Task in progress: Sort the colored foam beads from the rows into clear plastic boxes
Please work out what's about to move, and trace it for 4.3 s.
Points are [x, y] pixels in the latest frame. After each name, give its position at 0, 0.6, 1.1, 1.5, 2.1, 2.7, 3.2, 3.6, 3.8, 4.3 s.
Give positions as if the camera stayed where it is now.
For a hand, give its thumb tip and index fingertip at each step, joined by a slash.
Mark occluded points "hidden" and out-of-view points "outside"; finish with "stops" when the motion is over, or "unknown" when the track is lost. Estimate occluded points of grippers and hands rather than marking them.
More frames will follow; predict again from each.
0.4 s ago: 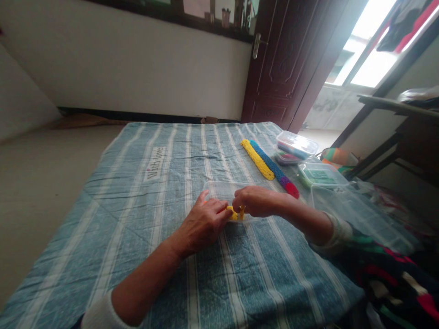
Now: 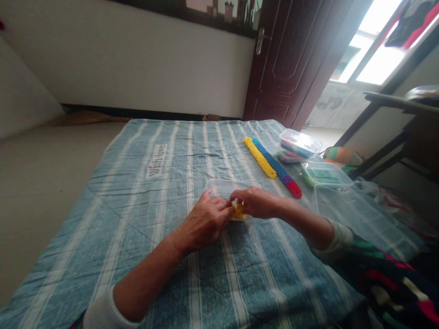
small stack of yellow foam beads: hidden hidden hidden hidden [269, 173] [271, 174] [263, 190] [247, 213] stops
left hand: [227, 217]/[234, 214] [229, 219]/[241, 209] [231, 216]/[237, 215] [229, 217]/[237, 215] [228, 217]/[237, 215] [228, 217]/[237, 214] [232, 217]/[237, 215] [232, 216]/[241, 211] stops
right hand: [244, 208]/[230, 203] [241, 210]/[229, 204] [247, 198]/[235, 191] [278, 172]/[267, 167] [273, 174]/[263, 167] [275, 172]/[269, 171] [266, 193]/[263, 191] [252, 207]/[243, 213] [252, 206]/[242, 210] [251, 211]/[245, 213]

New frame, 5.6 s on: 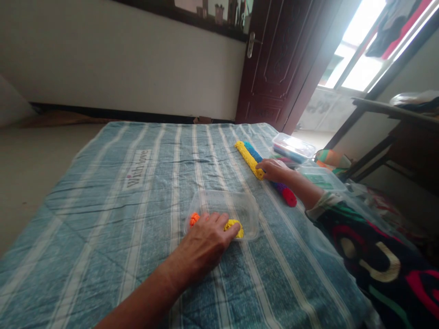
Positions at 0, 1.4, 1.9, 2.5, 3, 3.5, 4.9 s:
small stack of yellow foam beads: [260, 174] [252, 219] [245, 227] [244, 228] [243, 229] hidden hidden
left hand: [224, 234]/[235, 231] [231, 234]/[235, 233] [231, 234]/[236, 229] [227, 232]/[231, 228] [227, 230]/[228, 232] [207, 239]/[217, 210] [194, 250]/[196, 204]
right hand: [265, 176]/[255, 170] [255, 213]/[253, 220] [250, 222]/[239, 225] [247, 224]/[229, 219] [248, 226]/[227, 221] [248, 217]/[226, 213] [195, 231]/[201, 228]

